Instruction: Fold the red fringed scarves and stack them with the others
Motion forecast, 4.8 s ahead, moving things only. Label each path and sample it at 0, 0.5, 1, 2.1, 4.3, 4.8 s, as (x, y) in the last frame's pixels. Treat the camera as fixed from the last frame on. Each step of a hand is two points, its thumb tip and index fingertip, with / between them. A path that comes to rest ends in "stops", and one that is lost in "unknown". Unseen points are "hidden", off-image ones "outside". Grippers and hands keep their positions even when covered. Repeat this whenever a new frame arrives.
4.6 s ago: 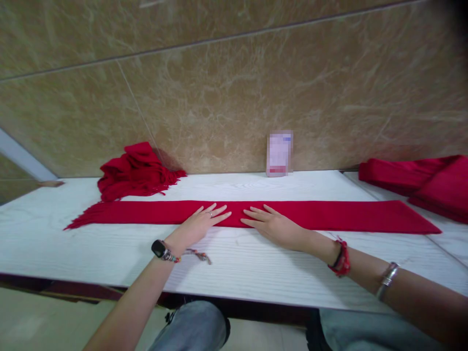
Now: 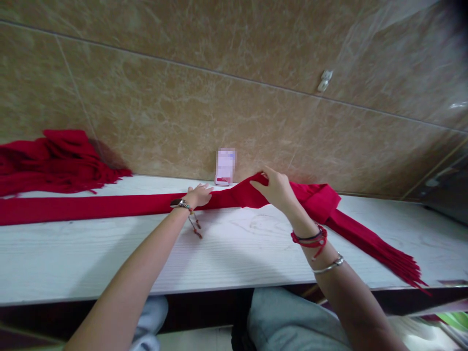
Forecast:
red fringed scarf: (161, 204) (147, 205) (151, 204) (140, 205) (155, 208) (161, 205)
right hand: (252, 183)/(251, 180) (223, 197)/(220, 200) (232, 194)/(230, 198) (226, 192)/(223, 190) (200, 228)/(191, 220) (200, 228)/(192, 220)

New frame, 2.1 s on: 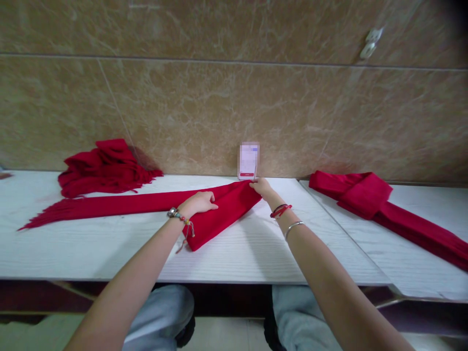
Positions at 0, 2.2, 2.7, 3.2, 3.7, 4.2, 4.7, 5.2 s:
red fringed scarf: (172, 201) (185, 202) (190, 200) (214, 208) (216, 213) (217, 213) (218, 211) (220, 209)
left hand: (216, 208)/(213, 205) (130, 202)/(135, 198) (130, 187)/(131, 183) (205, 187)/(204, 173) (206, 203)/(212, 190) (203, 206)/(215, 202) (200, 189)/(207, 179) (190, 212)/(209, 199)
right hand: (250, 186)/(247, 183) (229, 222)/(219, 214) (229, 221)/(220, 214) (230, 222)/(222, 211) (231, 213)/(225, 201) (232, 213)/(224, 198) (232, 214)/(226, 201) (234, 212)/(230, 211)

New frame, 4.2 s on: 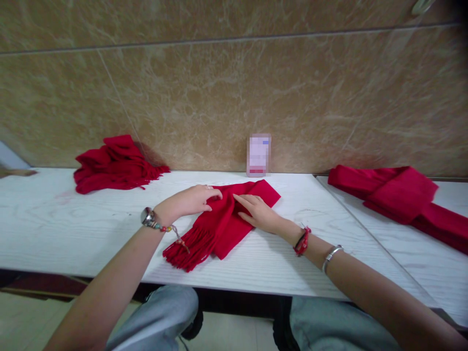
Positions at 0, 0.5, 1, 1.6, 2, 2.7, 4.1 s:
red fringed scarf: (223, 213) (225, 210) (226, 208) (229, 210) (230, 209) (234, 210) (237, 209)
left hand: (208, 205)/(221, 201) (205, 187)/(213, 176) (195, 210)/(215, 197) (201, 192)/(210, 184) (205, 186)/(212, 182) (234, 214)/(241, 198) (231, 211)/(238, 193)
right hand: (239, 213)/(231, 196) (240, 214)/(234, 199) (242, 212)/(238, 211) (241, 209)/(240, 210) (244, 203)/(243, 204) (243, 191)/(243, 192) (246, 227)/(242, 195)

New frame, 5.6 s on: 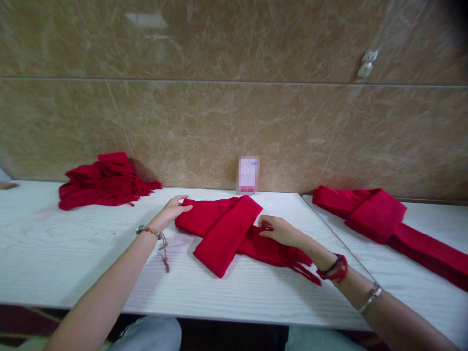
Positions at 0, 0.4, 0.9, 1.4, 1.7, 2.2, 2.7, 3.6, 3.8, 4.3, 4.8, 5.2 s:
red fringed scarf: (230, 230) (234, 234) (232, 234) (233, 227) (244, 225) (246, 227) (243, 226) (246, 218) (247, 219) (250, 228) stops
left hand: (194, 207)/(191, 197) (197, 208)/(195, 203) (193, 207)/(189, 196) (191, 204)/(189, 194) (192, 206)/(195, 193) (215, 203)/(214, 206) (207, 200)/(207, 201) (237, 244)/(241, 220) (235, 241)/(246, 221) (241, 244)/(255, 236) (240, 252)/(255, 249) (246, 255)/(257, 232)
right hand: (261, 232)/(259, 230) (262, 237)/(257, 230) (257, 225)/(253, 219) (248, 201)/(246, 201) (264, 201)/(261, 197) (263, 203)/(261, 203) (261, 201)/(262, 203) (264, 238)/(258, 226) (266, 242)/(257, 236) (267, 253)/(258, 250) (263, 197)/(263, 193) (266, 196)/(267, 187)

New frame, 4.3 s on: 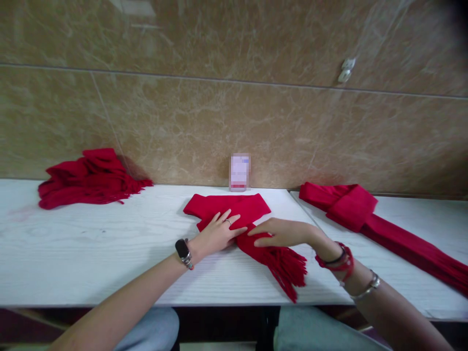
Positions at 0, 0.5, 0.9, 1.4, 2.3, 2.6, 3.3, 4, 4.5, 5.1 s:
left hand: (233, 237)/(245, 229) (232, 244)/(246, 241) (237, 246)/(248, 225) (213, 219)/(215, 220) (221, 241)/(231, 222) (210, 230)/(234, 219) (220, 221)/(226, 210) (236, 231)/(243, 215) (217, 195)/(217, 188) (204, 197)/(202, 194)
right hand: (256, 244)/(249, 242) (253, 194)/(254, 190) (257, 192)/(258, 184) (247, 242)/(235, 235) (253, 249)/(238, 243) (251, 243)/(238, 238) (246, 216)/(240, 205) (252, 199)/(248, 189) unknown

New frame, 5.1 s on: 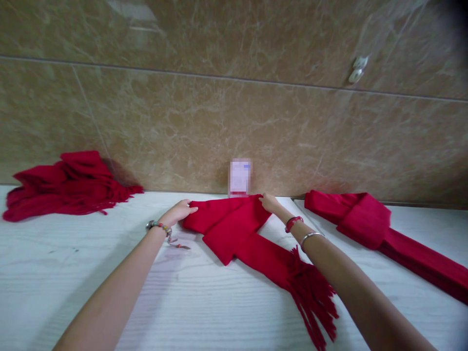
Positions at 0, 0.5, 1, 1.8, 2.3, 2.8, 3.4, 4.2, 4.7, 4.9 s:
left hand: (200, 207)/(198, 203) (215, 219)/(214, 208) (224, 259)/(233, 234) (227, 254)/(234, 232) (228, 251)/(242, 233) (238, 260)/(248, 254) (234, 255)/(248, 237) (220, 253)/(230, 237) (200, 240)/(222, 231) (200, 235)/(219, 226)
right hand: (261, 200)/(260, 203) (251, 212)/(249, 203) (245, 260)/(244, 248) (248, 258)/(239, 258) (241, 277)/(237, 279) (262, 210)/(261, 202) (259, 204)/(256, 196) (261, 264)/(241, 257) (260, 279)/(242, 271) (237, 265)/(226, 243)

